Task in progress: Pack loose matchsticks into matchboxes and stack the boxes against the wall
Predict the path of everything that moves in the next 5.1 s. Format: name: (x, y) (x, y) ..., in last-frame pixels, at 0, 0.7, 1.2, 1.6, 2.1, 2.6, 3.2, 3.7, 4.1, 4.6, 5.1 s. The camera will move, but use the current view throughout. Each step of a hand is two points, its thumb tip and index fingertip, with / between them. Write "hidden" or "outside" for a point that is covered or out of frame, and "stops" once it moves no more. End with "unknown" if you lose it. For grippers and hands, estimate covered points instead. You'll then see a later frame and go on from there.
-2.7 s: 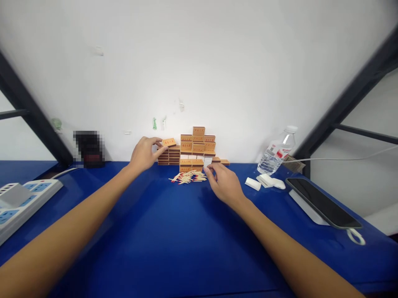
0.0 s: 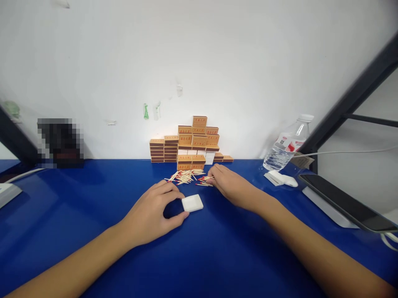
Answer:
bunch of red-tipped matchsticks: (205, 180) (193, 203) (191, 205) (191, 203) (192, 204) hidden hidden hidden hidden hidden hidden
bunch of red-tipped matchsticks: hidden hidden hidden hidden (202, 181) (203, 182) (198, 188) (193, 203) (192, 205) hidden hidden
right hand: (207, 179)/(210, 185) (200, 199)/(196, 198) (197, 200)/(195, 206) (198, 202)/(198, 206) (200, 201)/(197, 206) (207, 184)/(210, 181) (204, 187)/(206, 190) (199, 201)/(200, 203) (195, 201)/(198, 206) (201, 186)/(202, 191) (204, 183)/(206, 186)

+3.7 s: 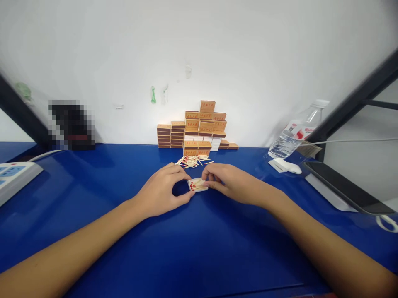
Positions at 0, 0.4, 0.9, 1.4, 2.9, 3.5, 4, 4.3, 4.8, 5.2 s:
bunch of red-tipped matchsticks: hidden hidden hidden hidden (206, 164) (195, 180) hidden hidden hidden hidden
bunch of red-tipped matchsticks: hidden hidden hidden hidden hidden hidden (206, 164) (207, 164) (202, 169) (196, 179)
right hand: (204, 182)/(205, 184) (200, 182)/(203, 186) (206, 169)/(207, 174) (209, 166)/(210, 170) (212, 164)/(213, 167) (199, 178)/(201, 182) (207, 165)/(208, 163) (207, 164)/(210, 166) (204, 168)/(207, 173) (201, 178)/(199, 180)

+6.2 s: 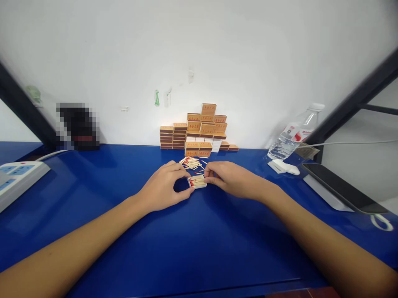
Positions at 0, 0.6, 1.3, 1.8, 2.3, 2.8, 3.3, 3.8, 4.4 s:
red-tipped matchstick: hidden hidden (211, 169) (204, 171) (197, 179) hidden hidden hidden hidden
right hand: (205, 179)/(209, 182) (204, 177)/(205, 181) (217, 167)/(219, 170) (207, 169)/(209, 171) (203, 175)/(204, 178) (205, 171)/(207, 175) (204, 174)/(205, 178) (209, 162)/(209, 162) (211, 160)/(211, 163)

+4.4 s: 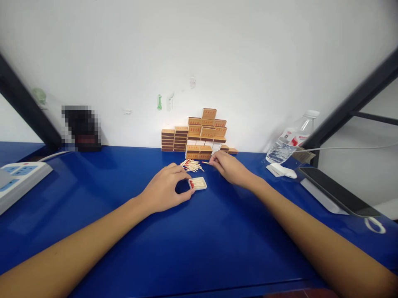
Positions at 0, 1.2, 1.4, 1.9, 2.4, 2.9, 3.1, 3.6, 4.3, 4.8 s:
white matchbox tray: (198, 184) (198, 185) (199, 184) (200, 184) (199, 184) (199, 184) (199, 184) (208, 175) (205, 172) (198, 166)
orange matchbox sleeve: (233, 151) (233, 151) (233, 151) (232, 148) (235, 146) (197, 169) (191, 167) (190, 171) (196, 173) (197, 165)
red-tipped matchstick: (206, 162) (198, 185) hidden hidden hidden hidden hidden hidden hidden hidden
left hand: (194, 189)/(193, 183) (195, 191)/(194, 186) (195, 190)/(195, 184) (195, 190)/(195, 183) (196, 190)/(196, 175) (193, 178)/(191, 165) (189, 176)/(187, 167) (186, 177)/(188, 166) (189, 179)/(192, 168) (192, 173)/(192, 162)
right hand: (212, 163)/(211, 165) (198, 186)/(204, 187) (207, 170)/(213, 173) (222, 145)/(229, 151) (236, 144)/(241, 154) (201, 168)/(206, 176) (202, 188)/(202, 176) (214, 179)/(206, 170) (209, 178)/(203, 170) (200, 182)/(197, 159)

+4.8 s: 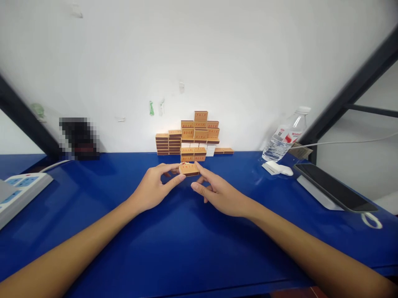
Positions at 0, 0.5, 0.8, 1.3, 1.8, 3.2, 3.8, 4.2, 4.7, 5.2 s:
white matchbox tray: (190, 170) (161, 134) (161, 131) hidden hidden hidden hidden hidden hidden hidden
orange matchbox sleeve: (189, 169) (161, 134) stops
white matchbox tray: (274, 166) (274, 166) (274, 166) (274, 166) (271, 165) (186, 194) (187, 189) (186, 190) (187, 185) (187, 181)
bunch of red-tipped matchsticks: hidden hidden hidden hidden hidden (189, 166) (194, 178) (189, 189) (189, 185) (190, 181)
left hand: (184, 177)/(185, 166) (156, 137)/(157, 134) (158, 135)/(155, 134) (161, 149)/(159, 153) (167, 169)/(168, 166) (186, 201)/(185, 191) (185, 197)/(185, 187) (186, 197)/(185, 187) (186, 192)/(184, 183) (187, 189)/(182, 183)
right hand: (191, 185)/(190, 162) (205, 172)/(201, 167) (207, 170)/(204, 170) (230, 153)/(230, 157) (267, 166)/(272, 163) (193, 169)/(194, 170) (198, 181)/(198, 180) (195, 187)/(195, 184) (196, 184)/(203, 188) (200, 182)/(201, 182)

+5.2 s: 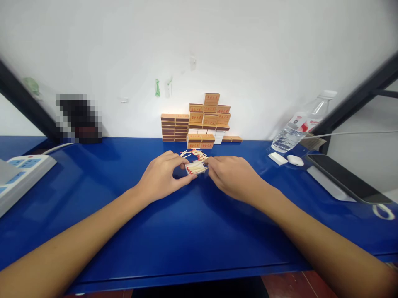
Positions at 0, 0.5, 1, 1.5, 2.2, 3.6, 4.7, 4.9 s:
white matchbox tray: (195, 168) (195, 167) (194, 169) (194, 175) (194, 178) stops
bunch of red-tipped matchsticks: hidden hidden hidden (206, 164) (195, 176) hidden hidden hidden
left hand: (194, 176)/(189, 170) (194, 174)/(189, 168) (194, 174)/(187, 170) (193, 181)/(188, 175) (194, 184)/(189, 178) stops
right hand: (208, 170)/(208, 170) (211, 174)/(211, 174) (209, 170)/(205, 165) (205, 169)/(208, 167) (199, 175)/(199, 176) (200, 162)/(201, 162) (206, 164)/(210, 166) (207, 164)/(211, 166)

